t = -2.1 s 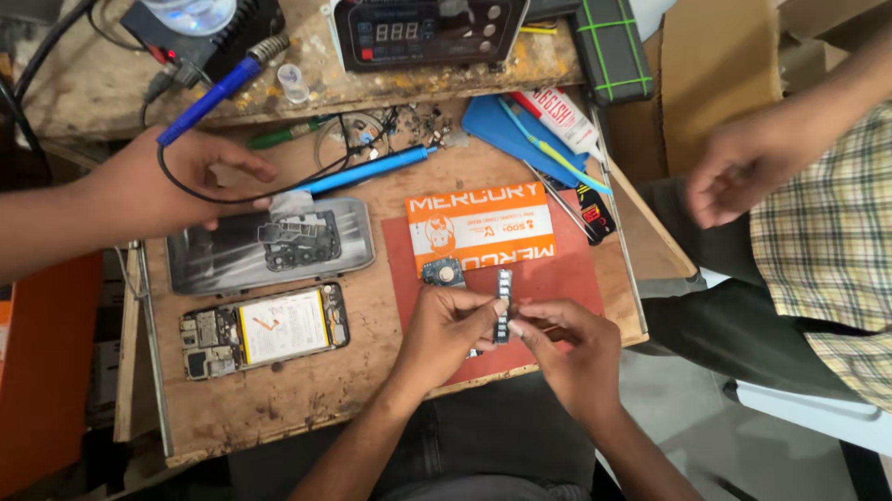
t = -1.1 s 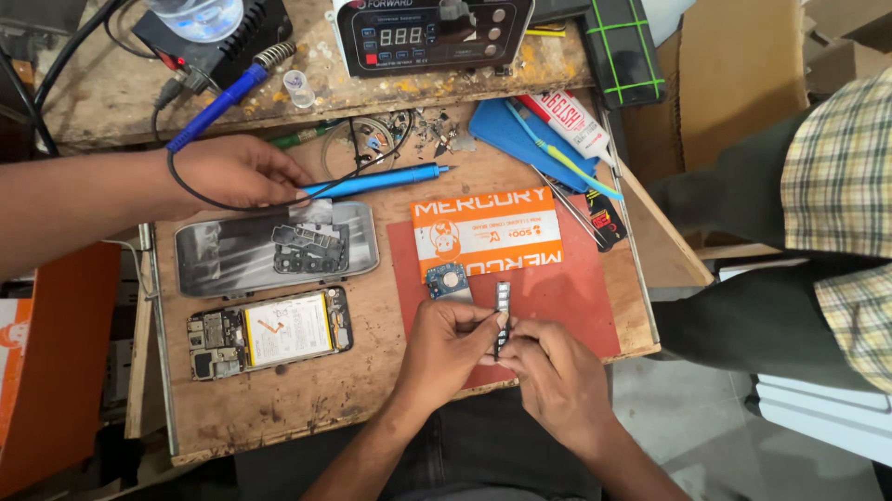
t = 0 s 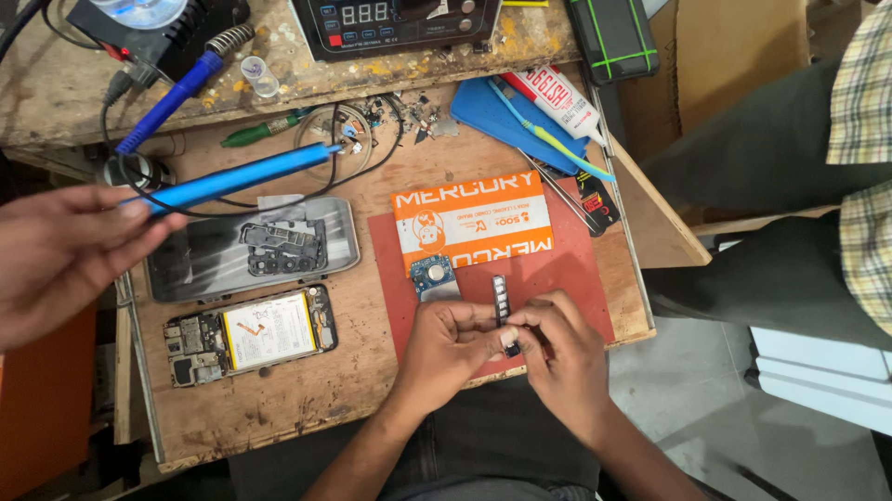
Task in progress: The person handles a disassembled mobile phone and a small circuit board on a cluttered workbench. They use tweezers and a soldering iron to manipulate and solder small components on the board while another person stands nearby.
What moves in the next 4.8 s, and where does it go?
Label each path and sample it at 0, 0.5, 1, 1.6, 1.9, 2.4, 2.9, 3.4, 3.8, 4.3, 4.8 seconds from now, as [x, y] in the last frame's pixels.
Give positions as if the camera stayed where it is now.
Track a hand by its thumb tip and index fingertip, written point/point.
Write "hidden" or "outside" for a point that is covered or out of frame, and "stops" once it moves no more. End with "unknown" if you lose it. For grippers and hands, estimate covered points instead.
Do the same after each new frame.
black component tape strip: [503, 315] [521, 297] [496, 283] [530, 332] [538, 327] [515, 325] [568, 61] [558, 19] stops
blue circuit board: [436, 284] [436, 284] [436, 284] [436, 284] [436, 284] [436, 284] [456, 327] [460, 321] [458, 330] [443, 338] [446, 336]
tiny silver component: hidden hidden [515, 307] [515, 307] [515, 307] [515, 307] [515, 307] [515, 307] [514, 305] [488, 297] [483, 295]
left hand: [509, 333]/[515, 320] [518, 307]/[522, 294] [501, 292]/[498, 282] [535, 381]/[533, 343] [522, 341]/[521, 330] [482, 341]/[484, 314] [470, 316]/[472, 287] [437, 348]/[477, 286] [435, 348]/[468, 293] [427, 370]/[445, 310] [435, 369]/[448, 310]
right hand: [515, 325]/[520, 318] [562, 298]/[564, 285] [565, 297]/[558, 290] [540, 326]/[543, 317] [551, 325]/[553, 321] [546, 318]/[545, 297] [589, 76]/[598, 65] [552, 206]/[569, 219] [520, 309]/[519, 299] [512, 302]/[507, 288] [497, 303]/[494, 289]

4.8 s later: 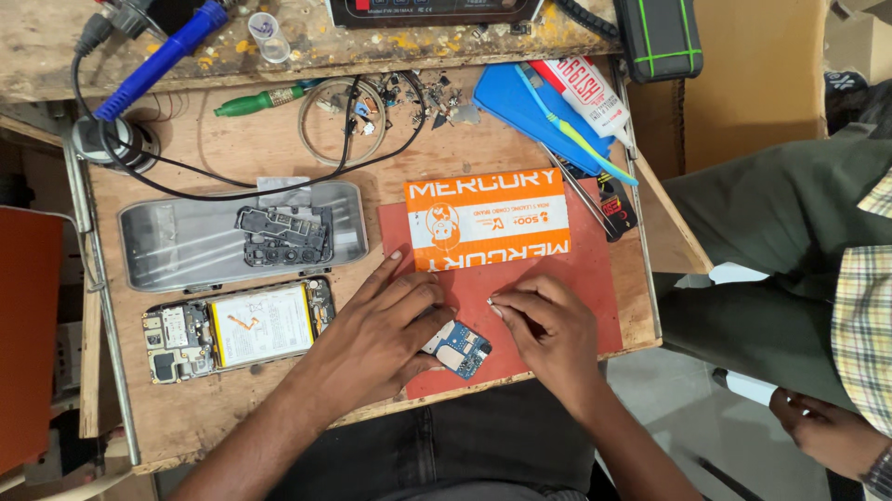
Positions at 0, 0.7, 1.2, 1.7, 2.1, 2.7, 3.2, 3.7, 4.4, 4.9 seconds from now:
metal tweezers: [583, 196] [575, 191] [623, 184] [640, 256] [652, 280] [622, 331] [489, 367] [477, 357] [630, 315] [616, 334]
blue plastic jar: hidden hidden hidden hidden hidden [294, 316] [378, 334] [388, 340] [378, 237] hidden
left hand: [434, 375]/[450, 314] [447, 379]/[461, 319] [218, 276]/[207, 244] unknown
right hand: [499, 307]/[497, 293] [590, 214]/[600, 203] [619, 234]/[627, 208] [595, 268]/[607, 250] [597, 284]/[615, 265] [579, 328]/[591, 307] [445, 345]/[455, 328] [431, 332]/[438, 320] [612, 314]/[609, 307] [597, 330]/[594, 324]

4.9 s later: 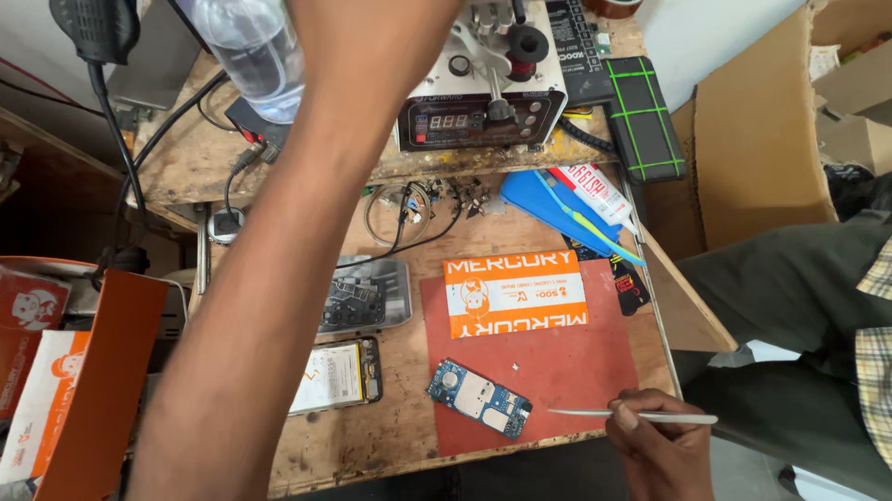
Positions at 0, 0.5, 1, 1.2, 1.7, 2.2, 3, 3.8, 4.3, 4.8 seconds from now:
metal tweezers: [634, 415] [644, 414] [611, 412] [598, 412] [592, 404] [587, 402] [587, 402] [581, 376] [583, 387] [581, 389]
right hand: [623, 415]/[619, 408] [629, 412]/[629, 404] [603, 411]/[597, 398] [592, 412]/[590, 397] [584, 404]/[584, 387] [579, 402]/[580, 386] [579, 402]/[579, 385] [604, 399]/[601, 379] [594, 395]/[593, 383] [590, 394]/[591, 385]

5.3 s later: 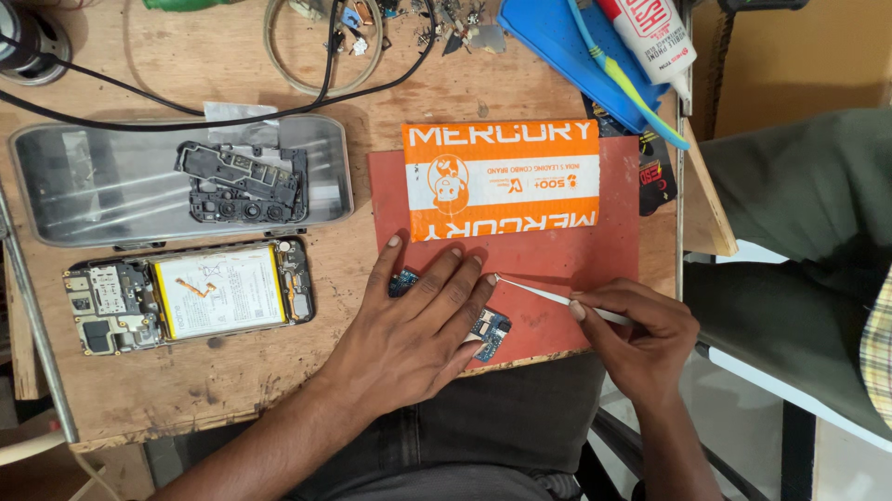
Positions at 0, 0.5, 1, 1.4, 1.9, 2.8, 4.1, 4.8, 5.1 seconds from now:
tiny silver component: [496, 277] [496, 277] [496, 277] [496, 277] [496, 277] [496, 277] [490, 267] [510, 289] [510, 289]
metal tweezers: [569, 302] [570, 301] [566, 299] [568, 299] [568, 299] [616, 287] [531, 294] [578, 287] [569, 312]
left hand: [477, 353]/[485, 280] [476, 352]/[484, 279] [475, 350]/[484, 279] [474, 350]/[483, 279] [474, 350]/[483, 277] [473, 351]/[482, 275] [462, 339]/[461, 290] [410, 356]/[424, 282] [141, 270]/[129, 196]
right hand: [577, 302]/[581, 295] [577, 301]/[580, 293] [576, 300]/[579, 292] [577, 299]/[581, 292] [575, 298]/[580, 292] [621, 286]/[627, 282] [523, 304]/[503, 261] [568, 296]/[568, 253] [577, 323]/[584, 273]

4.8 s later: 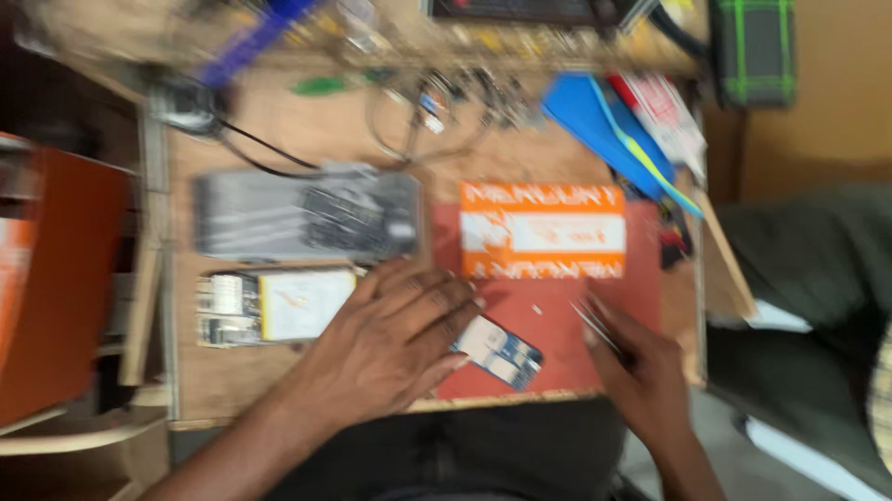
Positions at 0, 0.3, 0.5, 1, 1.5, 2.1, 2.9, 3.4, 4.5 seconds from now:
blue circuit board: [491, 348] [491, 348] [491, 348] [491, 348] [491, 348] [491, 348] [491, 348] [491, 348] [508, 371]
metal tweezers: [602, 331] [594, 366] [591, 367] [593, 320] [623, 339] stops
blue soldering iron: [258, 39] [258, 39] [258, 39] [238, 34] [468, 375] outside [652, 375] [615, 349] [695, 427]
left hand: [459, 365]/[477, 303] [306, 264]/[315, 215] outside [253, 63]/[210, 65] [445, 409]/[411, 426] [477, 138]/[467, 133] [295, 391]/[303, 375] [470, 340]/[485, 185] [521, 324]/[506, 312]
right hand: [593, 339]/[593, 301] [603, 377]/[608, 329] [597, 371]/[595, 334] [600, 340]/[607, 315] [559, 383]/[602, 368] [773, 375]/[827, 368] [645, 360]/[635, 368] [616, 339]/[604, 345] [684, 414]/[671, 397]

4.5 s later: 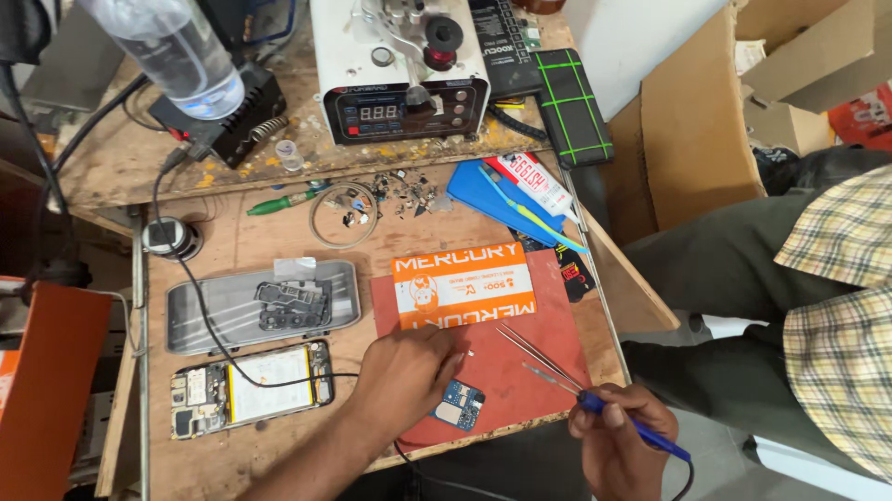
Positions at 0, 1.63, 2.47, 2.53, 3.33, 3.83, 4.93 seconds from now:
metal tweezers: [539, 358] hidden [426, 341] [435, 341] [572, 379] [571, 383] [559, 369]
blue soldering iron: [627, 422] hidden [615, 430] [607, 422] [618, 422] [616, 421] [602, 412]
small white cup: hidden hidden hidden hidden hidden [288, 227] [456, 304]
green screwdriver: [277, 205] [277, 205] [277, 205] [277, 205] [295, 200] hidden [313, 231]
left hand: [459, 360]/[445, 353] [366, 316]/[380, 292] [414, 339]/[436, 314] [425, 353]/[449, 326] [309, 232]/[282, 195] [340, 277]/[323, 235] [597, 477]/[565, 469]
right hand: [620, 412]/[608, 400] outside [588, 419]/[591, 393] [579, 418]/[579, 385] [579, 390]/[587, 372] [573, 389]/[583, 374] [563, 400]/[580, 372]

